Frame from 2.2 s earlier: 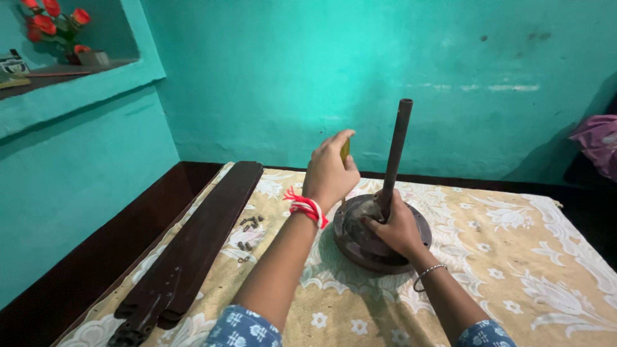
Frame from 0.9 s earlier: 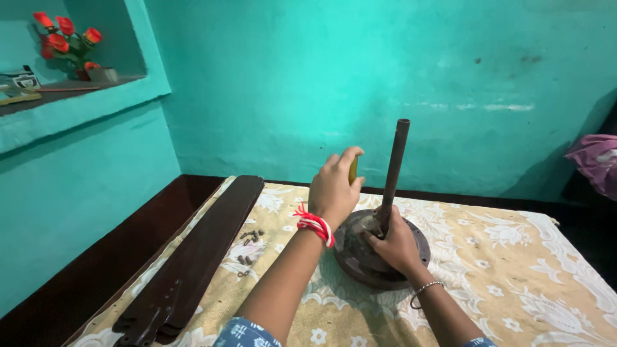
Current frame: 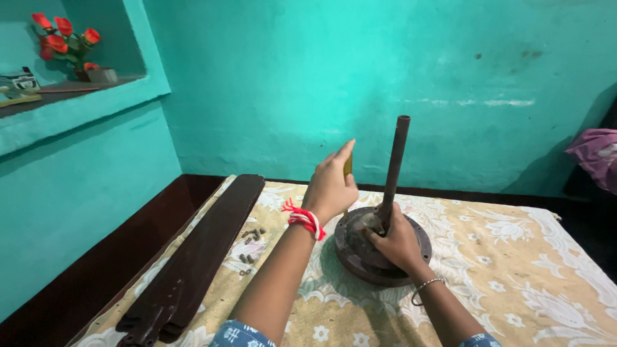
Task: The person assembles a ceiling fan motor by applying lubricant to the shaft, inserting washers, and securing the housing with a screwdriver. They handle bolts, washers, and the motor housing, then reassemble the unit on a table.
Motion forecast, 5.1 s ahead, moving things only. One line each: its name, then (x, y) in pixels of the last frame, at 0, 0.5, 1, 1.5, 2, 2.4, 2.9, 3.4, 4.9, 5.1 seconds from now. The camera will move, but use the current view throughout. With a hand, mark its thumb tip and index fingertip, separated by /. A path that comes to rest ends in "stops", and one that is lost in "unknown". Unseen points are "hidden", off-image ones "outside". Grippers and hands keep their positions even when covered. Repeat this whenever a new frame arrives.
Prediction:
yellow-handled screwdriver: (347, 172) (351, 192) (357, 175) (361, 179) (355, 177) (350, 182) (354, 178) (359, 178) (350, 183) (352, 187)
left hand: (354, 173)/(355, 133) (368, 175)/(367, 152) (370, 174)/(368, 153) (376, 178)/(374, 159) (361, 174)/(368, 138) (355, 176)/(362, 139) (363, 179)/(367, 147) (369, 183)/(368, 150) (363, 185)/(354, 148) (366, 186)/(360, 152)

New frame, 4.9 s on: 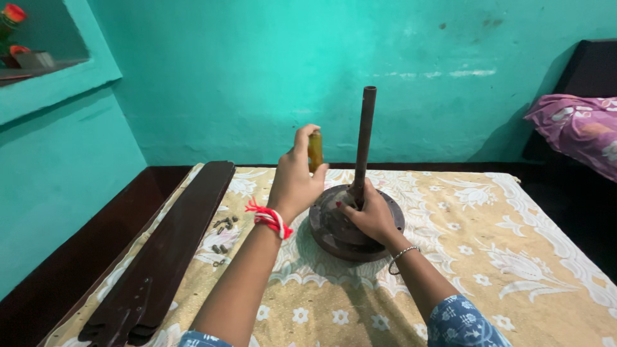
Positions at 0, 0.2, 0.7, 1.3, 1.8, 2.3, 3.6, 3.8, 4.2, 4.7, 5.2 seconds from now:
left hand: (329, 164)/(317, 125) (332, 165)/(324, 128) (329, 165)/(320, 127) (329, 162)/(320, 127) (326, 159)/(316, 124) (331, 165)/(320, 135) (329, 148)/(328, 118) (332, 156)/(324, 140) (338, 154)/(332, 132) (334, 152)/(336, 115) (330, 163)/(323, 126)

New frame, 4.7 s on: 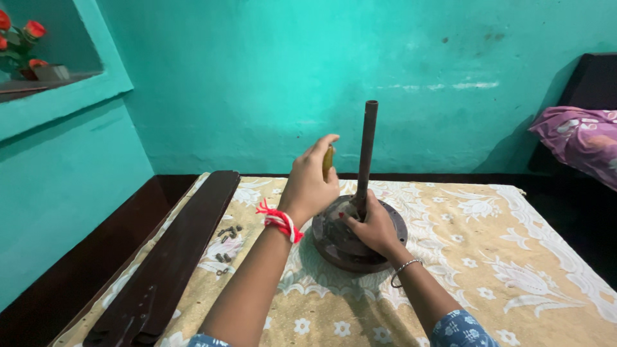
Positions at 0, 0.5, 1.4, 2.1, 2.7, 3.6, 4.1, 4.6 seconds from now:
left hand: (337, 165)/(339, 129) (333, 175)/(327, 140) (340, 166)/(346, 130) (343, 163)/(344, 127) (330, 166)/(323, 143) (328, 173)/(331, 136) (334, 173)/(326, 149) (337, 172)/(330, 146)

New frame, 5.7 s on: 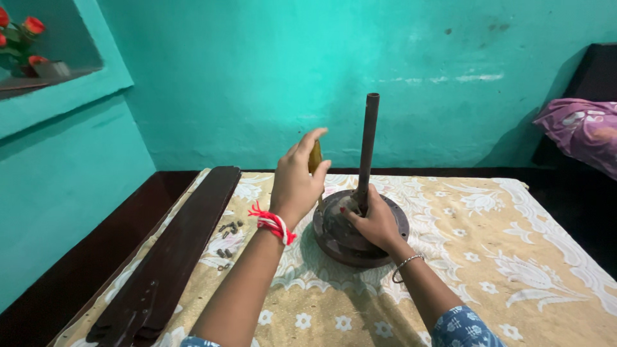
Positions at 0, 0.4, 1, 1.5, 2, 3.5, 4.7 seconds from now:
yellow-handled screwdriver: (316, 168) (320, 169) (321, 173) (320, 171) (281, 220) (289, 245) (289, 245)
small dark bolt: hidden hidden hidden hidden (323, 229) (238, 236) (246, 238)
small metal washer: hidden hidden hidden hidden hidden (243, 235) (226, 255)
left hand: (329, 160)/(324, 127) (335, 165)/(326, 139) (326, 172)/(323, 138) (327, 173)/(319, 136) (280, 196)/(260, 174) (235, 233)/(234, 228) (217, 248)/(216, 245)
right hand: (345, 212)/(359, 194) (346, 212)/(359, 194) (327, 239)/(329, 220) (325, 233)/(328, 230) (326, 229)/(319, 222) (247, 232)/(242, 231) (249, 232)/(244, 231)

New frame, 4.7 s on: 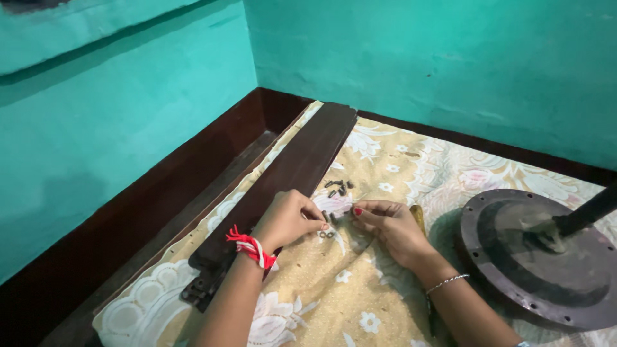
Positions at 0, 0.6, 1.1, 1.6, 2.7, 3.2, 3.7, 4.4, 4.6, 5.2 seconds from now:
fan motor housing with rod: (543, 253) (543, 253) (543, 253) (543, 253) (528, 259) (540, 253) (528, 251) (525, 251) (529, 252) (529, 255)
small dark bolt: (351, 212) (341, 222) hidden hidden (338, 222) stops
small metal washer: (326, 227) hidden hidden hidden (336, 239) stops
left hand: (323, 225)/(322, 220) (315, 204)/(311, 205) (311, 197)/(308, 202) (344, 208)/(341, 181) (491, 206)/(484, 198) (463, 204)/(474, 195) (466, 204)/(478, 194) (465, 196)/(479, 194) (477, 200)/(483, 194) (504, 217)/(483, 199)
right hand: (362, 212)/(355, 209) (339, 232)/(343, 216) (321, 232)/(315, 211) (370, 210)/(372, 191) (584, 220)/(542, 221) (597, 189)/(560, 207) outside/(615, 224) outside/(603, 240) outside outside

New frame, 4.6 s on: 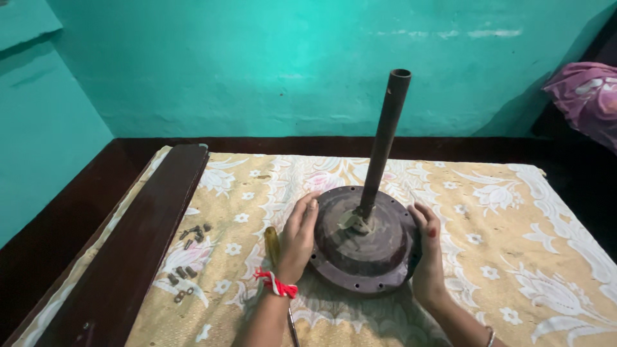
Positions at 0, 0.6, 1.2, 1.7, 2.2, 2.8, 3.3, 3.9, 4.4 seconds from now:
left hand: (312, 206)/(320, 197) (333, 214)/(322, 201) (350, 307)/(319, 202) (403, 295)/(324, 223) (348, 300)/(318, 196) (404, 295)/(323, 228) (342, 297)/(317, 191) (356, 304)/(312, 192) (357, 302)/(317, 206)
right hand: (436, 226)/(418, 205) (454, 238)/(426, 224) (381, 308)/(444, 211) (384, 295)/(435, 206) (381, 307)/(440, 210) (378, 298)/(432, 218) (374, 306)/(430, 216) stops

